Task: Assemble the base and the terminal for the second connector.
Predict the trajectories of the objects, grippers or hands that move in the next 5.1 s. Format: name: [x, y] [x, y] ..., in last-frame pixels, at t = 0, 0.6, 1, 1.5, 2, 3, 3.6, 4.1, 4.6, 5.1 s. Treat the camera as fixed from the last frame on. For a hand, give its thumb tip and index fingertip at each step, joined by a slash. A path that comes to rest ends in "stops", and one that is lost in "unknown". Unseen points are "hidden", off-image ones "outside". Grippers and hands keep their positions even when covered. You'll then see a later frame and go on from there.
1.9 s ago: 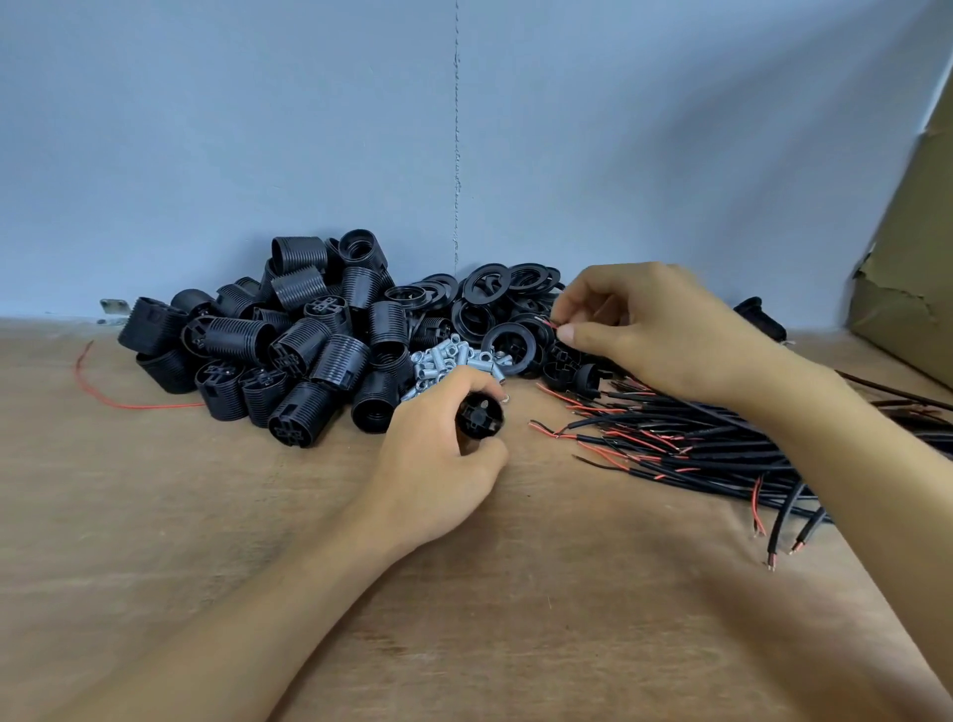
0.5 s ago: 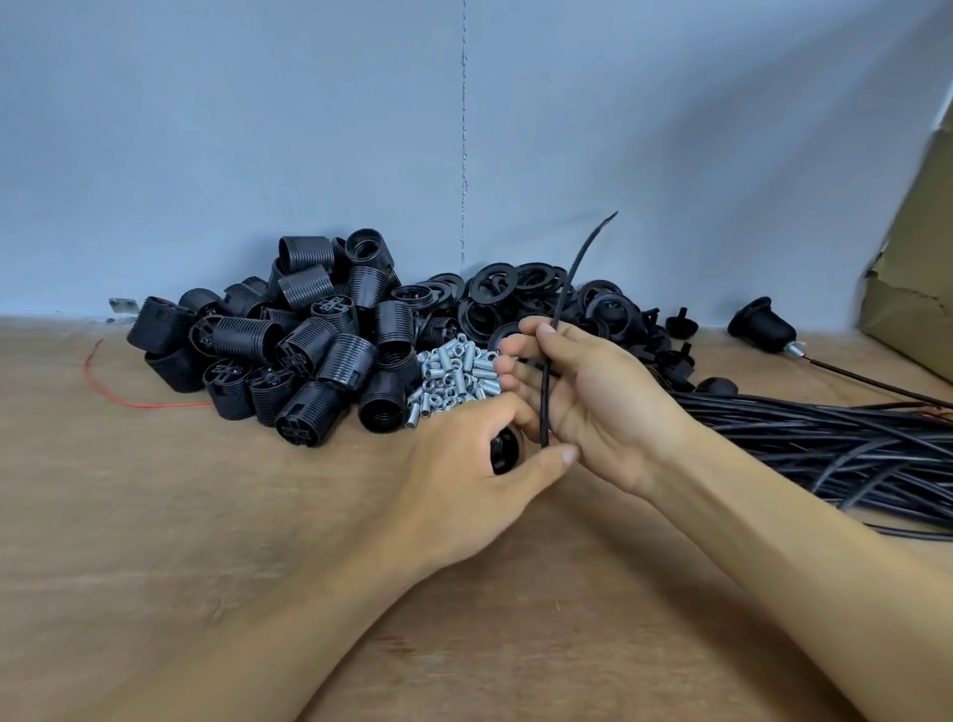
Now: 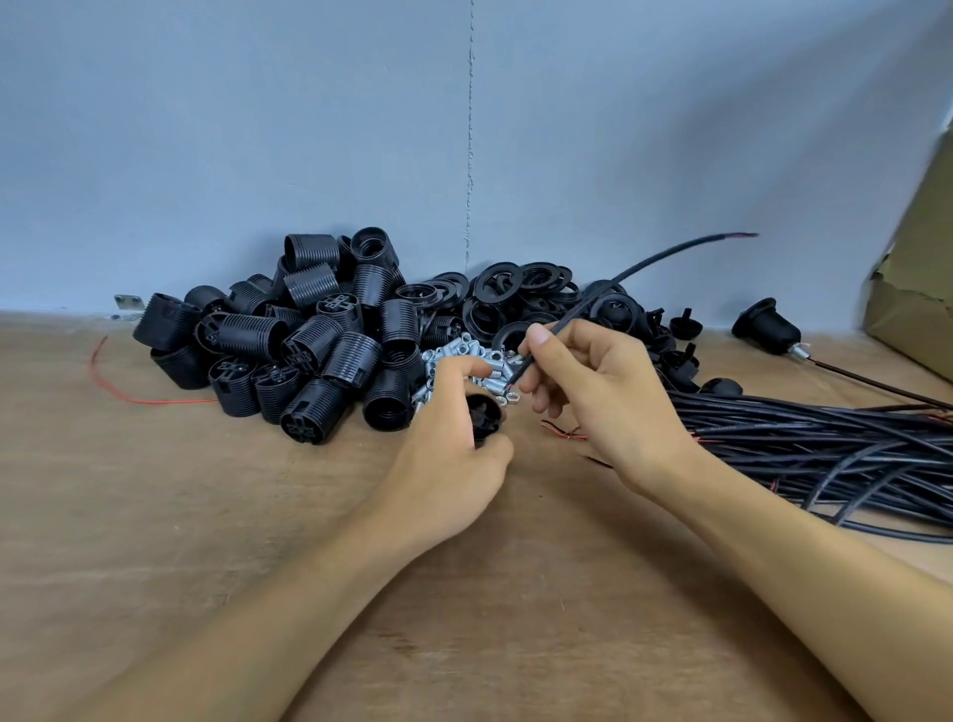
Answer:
black domed cap with metal fitting: [482, 417] [489, 414] [493, 413] [494, 413] [509, 405] [512, 369] [506, 375] [504, 365] [540, 424] [531, 417]
black cable with red and black wire ends: [618, 278] [615, 286] [644, 238] [605, 240] [513, 317] [452, 370] [481, 383] [552, 369] [607, 405] [655, 399]
left hand: [506, 438]/[502, 377] [530, 425]/[508, 382] [533, 421]/[513, 380] [543, 410]/[528, 379] [558, 397]/[563, 388] [527, 381]/[498, 368] [512, 389]/[501, 378] [512, 383]/[494, 373] [560, 446]/[540, 409] [513, 437]/[487, 385]
right hand: [532, 331]/[525, 362] [506, 356]/[508, 387] [496, 367]/[502, 389] [491, 368]/[519, 403] [505, 353]/[512, 372] [581, 315]/[583, 366] [526, 355]/[542, 392] [555, 322]/[579, 364] [589, 375]/[607, 391] [494, 420]/[494, 413]

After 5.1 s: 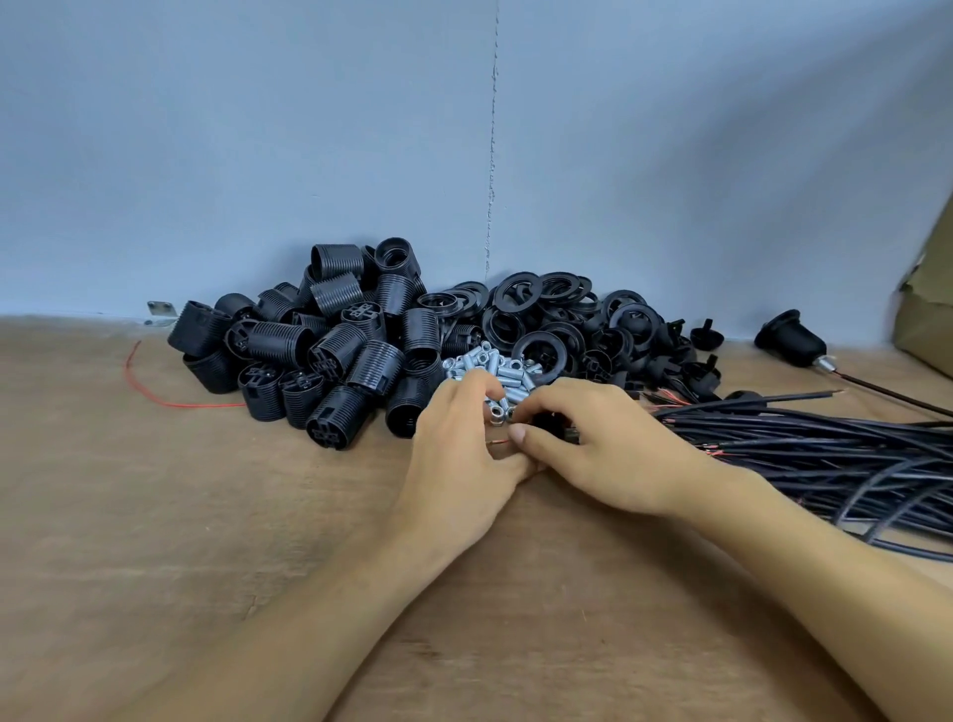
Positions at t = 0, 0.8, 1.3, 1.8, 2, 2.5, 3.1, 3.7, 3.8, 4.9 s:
black domed cap with metal fitting: [551, 426] [551, 419] [551, 420] [551, 421] [550, 419] [549, 421] [550, 421] [549, 420] [550, 420] [605, 403]
black cable with red and black wire ends: [677, 411] [672, 408] [674, 407] [675, 408] [674, 407] [674, 409] [676, 410] [673, 408] [674, 408] [576, 414]
black threaded socket body: [375, 366] hidden hidden hidden hidden hidden hidden hidden hidden [518, 426]
left hand: [533, 446]/[507, 393] [428, 401]/[433, 370] [404, 416]/[431, 373] [391, 396]/[415, 351] [380, 393]/[411, 354] [383, 381]/[409, 350] [379, 376]/[406, 350] [384, 378]/[403, 351] [381, 378]/[401, 349] [498, 452]/[536, 394]
right hand: [514, 428]/[514, 421] [515, 426]/[515, 400] [515, 425]/[515, 399] [515, 426]/[515, 400] [515, 425]/[515, 401] [515, 427]/[515, 402] [516, 427]/[516, 401] [515, 427]/[515, 401] [515, 426]/[515, 401] [569, 416]/[563, 418]

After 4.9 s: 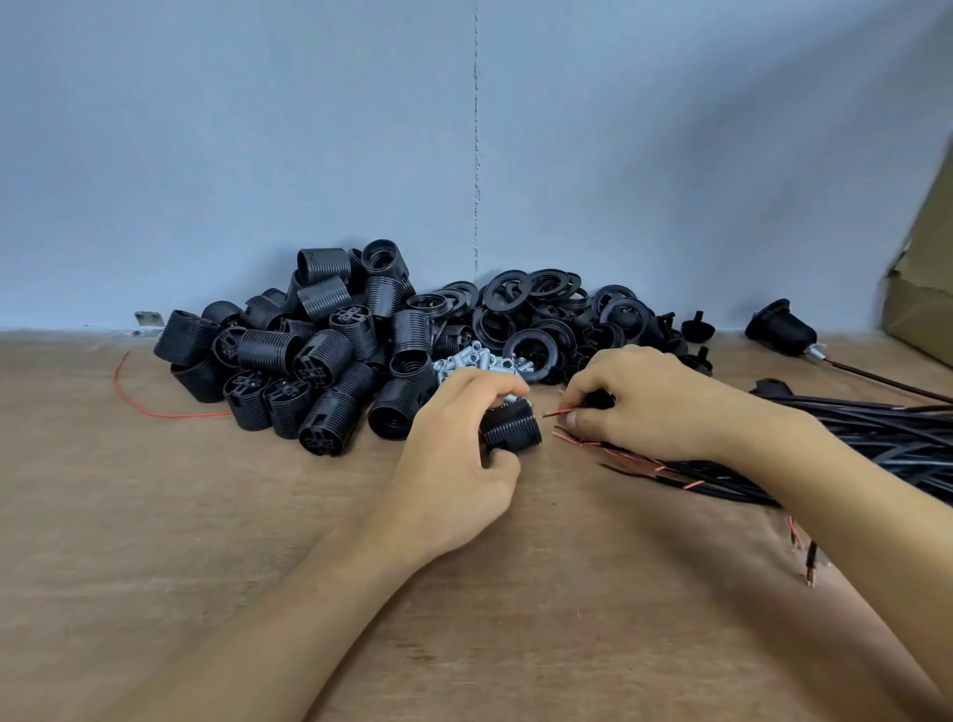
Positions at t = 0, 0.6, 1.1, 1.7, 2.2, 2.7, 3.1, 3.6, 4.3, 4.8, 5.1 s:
black domed cap with metal fitting: [597, 399] [580, 395] [586, 401] [589, 398] [584, 401] [586, 398] [577, 401] stops
black cable with red and black wire ends: [569, 411] [537, 393] [548, 408] [542, 408] [532, 405] [528, 402] [523, 403] [696, 401] stops
black threaded socket body: [509, 426] [504, 443] [501, 424] [486, 385] [497, 433] [484, 422] [489, 422] stops
left hand: [491, 452]/[527, 393] [545, 456]/[520, 409] [524, 445]/[504, 396] [500, 385]/[484, 343] [499, 467]/[527, 394] [495, 447]/[502, 395] [488, 448]/[508, 405] [486, 447]/[509, 400] stops
right hand: [561, 413]/[555, 416] [546, 395]/[534, 398] [548, 413]/[538, 414] [546, 399]/[539, 405] [534, 408]/[526, 406] [529, 405]/[527, 405] [521, 410]/[519, 412] [524, 410]/[526, 417] [522, 407]/[525, 415] stops

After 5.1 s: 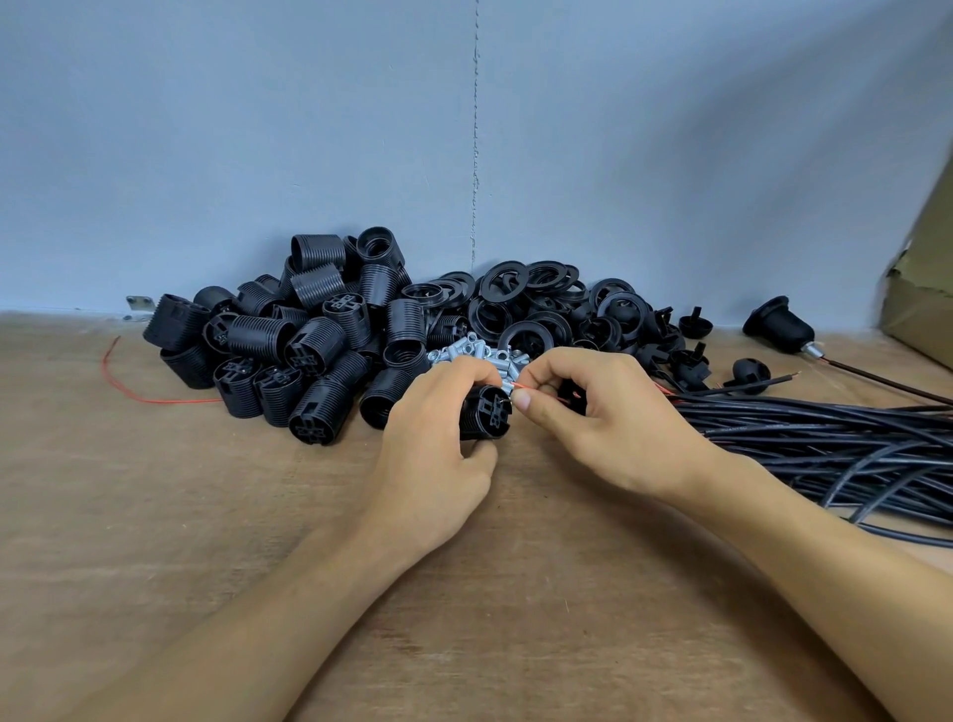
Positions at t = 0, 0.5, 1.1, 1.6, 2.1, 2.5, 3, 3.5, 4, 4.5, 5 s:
black domed cap with metal fitting: [573, 396] [567, 410] [577, 409] [573, 413] [574, 410] [569, 415] [571, 399] [559, 421] [567, 416] stops
left hand: [478, 440]/[505, 390] [487, 440]/[502, 387] [508, 443]/[508, 383] [508, 454]/[511, 412] [506, 454]/[507, 409] [504, 453]/[508, 405] [507, 443]/[495, 386] [498, 436]/[495, 376] [498, 441]/[501, 379] stops
right hand: [517, 393]/[521, 402] [516, 399]/[520, 401] [520, 407]/[524, 410] [523, 416]/[527, 428] [519, 414]/[523, 422] [521, 413]/[523, 425] [519, 403]/[520, 401] [515, 399]/[519, 417] [516, 426]/[532, 440] stops

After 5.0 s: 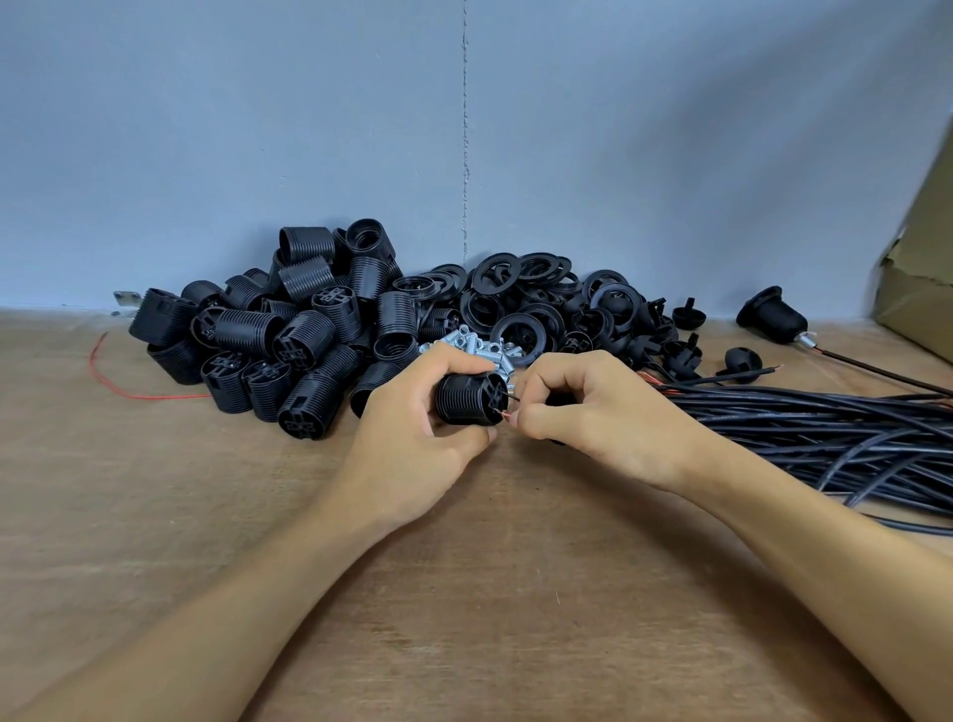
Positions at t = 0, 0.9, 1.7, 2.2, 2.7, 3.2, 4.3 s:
black threaded socket body: [471, 399] [470, 414] stops
left hand: [495, 429]/[497, 373] [505, 439]/[490, 383] [507, 436]/[490, 386] [507, 446]/[495, 393] [502, 440]/[492, 390] [501, 447]/[500, 388] [502, 446]/[494, 394]
right hand: [514, 422]/[528, 432] [511, 407]/[512, 414] [517, 408]/[513, 409] [514, 420]/[516, 425] [518, 417]/[516, 415] [515, 425]/[518, 430] [514, 423]/[514, 424]

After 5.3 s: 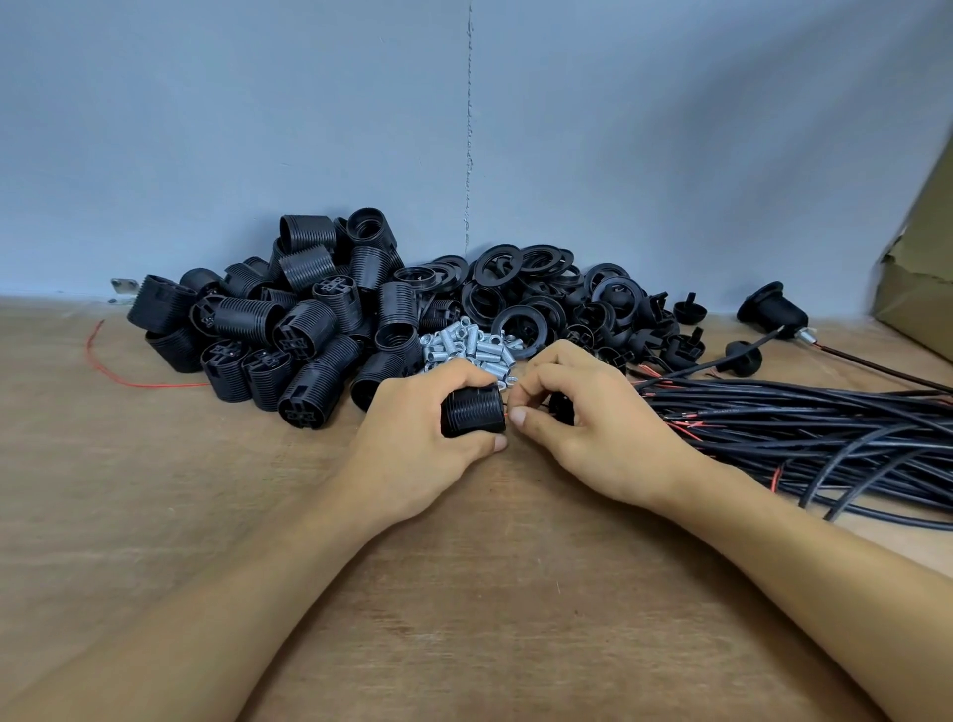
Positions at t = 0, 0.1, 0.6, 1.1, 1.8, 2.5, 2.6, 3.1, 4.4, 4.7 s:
black domed cap with metal fitting: [561, 406] [564, 402] [554, 393] [541, 391] [524, 386] [519, 390] [518, 395] [514, 380] [518, 416] [512, 421]
black cable with red and black wire ends: [667, 377] [669, 376] [706, 370] [616, 383] [603, 393] [682, 377] [680, 377] [683, 375] [671, 374] [667, 376]
black threaded socket body: [472, 409] [474, 409] [479, 399] [490, 399] [473, 393] [471, 399] [468, 403] [466, 390] [489, 416] [486, 422]
left hand: [504, 440]/[496, 386] [505, 440]/[497, 384] [515, 420]/[500, 366] [525, 417]/[526, 379] [513, 399]/[512, 379] [540, 421]/[500, 403] [532, 426]/[499, 406] [524, 415]/[504, 369] [546, 463]/[505, 406] [544, 455]/[496, 413]
right hand: [514, 415]/[511, 417] [516, 402]/[509, 395] [558, 408]/[545, 393] [544, 400]/[527, 385] [527, 400]/[514, 366] [520, 403]/[513, 389] [519, 408]/[509, 392] [519, 400]/[510, 361] [517, 433]/[500, 404] [511, 440]/[497, 412]

